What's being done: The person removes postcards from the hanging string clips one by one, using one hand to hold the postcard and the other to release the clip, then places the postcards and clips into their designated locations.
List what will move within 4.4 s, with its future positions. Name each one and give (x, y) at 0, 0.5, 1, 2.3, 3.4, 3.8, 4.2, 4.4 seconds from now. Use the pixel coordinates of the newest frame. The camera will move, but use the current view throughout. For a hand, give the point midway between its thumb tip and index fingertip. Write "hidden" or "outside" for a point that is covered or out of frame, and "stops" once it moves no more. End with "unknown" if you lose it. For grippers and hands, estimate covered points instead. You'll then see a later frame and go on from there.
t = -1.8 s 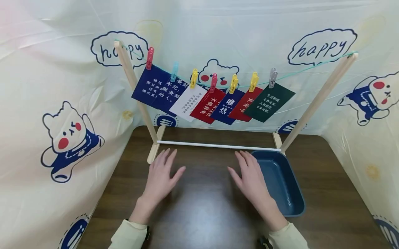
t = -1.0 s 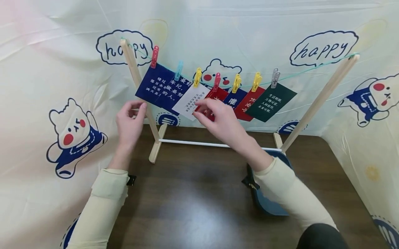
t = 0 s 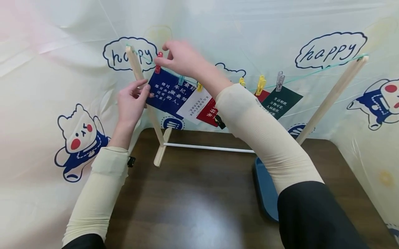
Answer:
navy postcard with small centered white text: (160, 91) (160, 93) (159, 93) (145, 83) (155, 106) (163, 118) (175, 129) (179, 136)
red clothespin: (159, 63) (158, 67) (157, 67) (156, 53) (201, 79) (219, 102) (232, 109) (233, 117)
left hand: (143, 82) (143, 86) (141, 86) (123, 80) (134, 106) (146, 120) (157, 132) (162, 137)
right hand: (152, 55) (149, 58) (149, 60) (151, 44) (197, 75) (217, 96) (229, 107) (231, 114)

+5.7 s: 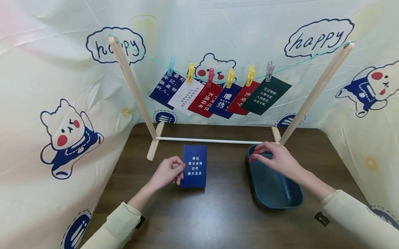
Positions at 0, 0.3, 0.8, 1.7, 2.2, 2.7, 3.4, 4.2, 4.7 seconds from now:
navy postcard with small centered white text: (195, 167) (198, 173) (201, 180) (202, 185) stops
red clothespin: (254, 156) (265, 162) (268, 180) (270, 186) stops
left hand: (179, 168) (182, 174) (186, 179) (186, 187) (185, 187) (185, 188) (175, 161) (149, 110) (142, 89)
right hand: (249, 154) (259, 159) (261, 177) (265, 184) (262, 180) (256, 178) (238, 160) (199, 125) (185, 83)

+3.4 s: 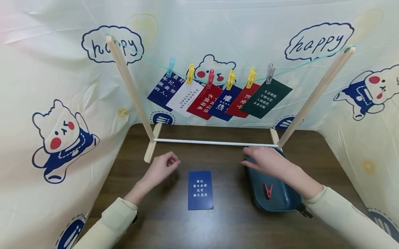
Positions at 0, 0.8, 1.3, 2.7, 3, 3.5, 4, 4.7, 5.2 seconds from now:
navy postcard with large white text: (165, 90) (165, 90) (165, 90) (168, 90) (167, 90) (165, 87) (161, 85) (154, 83) (156, 91)
light blue clothespin: (170, 67) (170, 67) (170, 67) (170, 70) (170, 68) (173, 67) (170, 64) (178, 56) (199, 73)
left hand: (173, 163) (147, 111) (140, 89) (151, 89) (149, 89) (145, 87) (139, 85) (131, 87) (134, 96)
right hand: (237, 162) (199, 127) (185, 84) (163, 61) (163, 61) (167, 59) (166, 54) (177, 49) (201, 69)

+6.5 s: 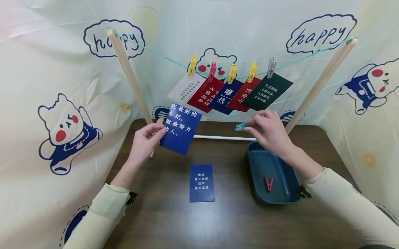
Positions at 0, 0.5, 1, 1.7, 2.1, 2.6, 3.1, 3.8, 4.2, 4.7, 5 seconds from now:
navy postcard with large white text: (181, 129) (185, 142) (190, 155) (198, 174) (200, 182) stops
light blue clothespin: (241, 127) (251, 141) (259, 151) (261, 166) (259, 180) (262, 185) stops
left hand: (160, 128) (166, 143) (173, 158) (182, 177) (184, 183) (185, 182) (184, 183) (185, 183) (183, 175) (173, 149) (166, 134)
right hand: (241, 128) (250, 142) (257, 153) (256, 166) (255, 176) (257, 180) (255, 180) (253, 178) (250, 172) (252, 147) (254, 127)

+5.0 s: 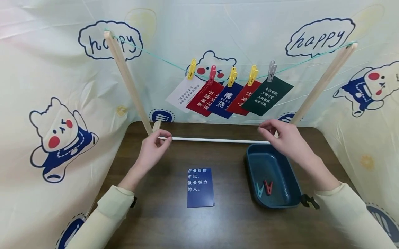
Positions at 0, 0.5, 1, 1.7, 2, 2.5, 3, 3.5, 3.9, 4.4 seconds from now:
white postcard with dark text: (185, 93) (185, 93) (185, 93) (187, 91) (188, 92) (188, 93) (188, 93) (185, 91) (181, 90) (177, 90)
yellow clothespin: (192, 69) (192, 69) (192, 69) (192, 70) (191, 70) (191, 72) (192, 72) (194, 67) (195, 63) (196, 61)
left hand: (165, 137) (158, 112) (163, 98) (171, 91) (172, 91) (172, 95) (171, 95) (168, 94) (162, 94) (157, 94)
right hand: (254, 130) (235, 98) (206, 71) (186, 63) (184, 64) (184, 66) (187, 66) (191, 60) (192, 57) (195, 57)

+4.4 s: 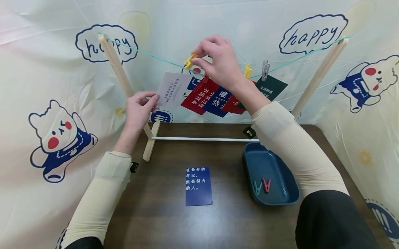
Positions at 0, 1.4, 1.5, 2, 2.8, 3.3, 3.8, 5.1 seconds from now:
white postcard with dark text: (173, 90) (171, 111) (172, 115) (182, 133) (191, 160) (196, 175) (198, 183) (199, 185)
yellow clothespin: (190, 62) (216, 98) (219, 102) (225, 127) (244, 147) (256, 158) (261, 166) (261, 188)
left hand: (152, 95) (151, 119) (152, 123) (163, 141) (174, 165) (180, 178) (181, 186) (182, 189)
right hand: (187, 57) (216, 96) (218, 101) (223, 127) (241, 148) (253, 157) (257, 165) (256, 177)

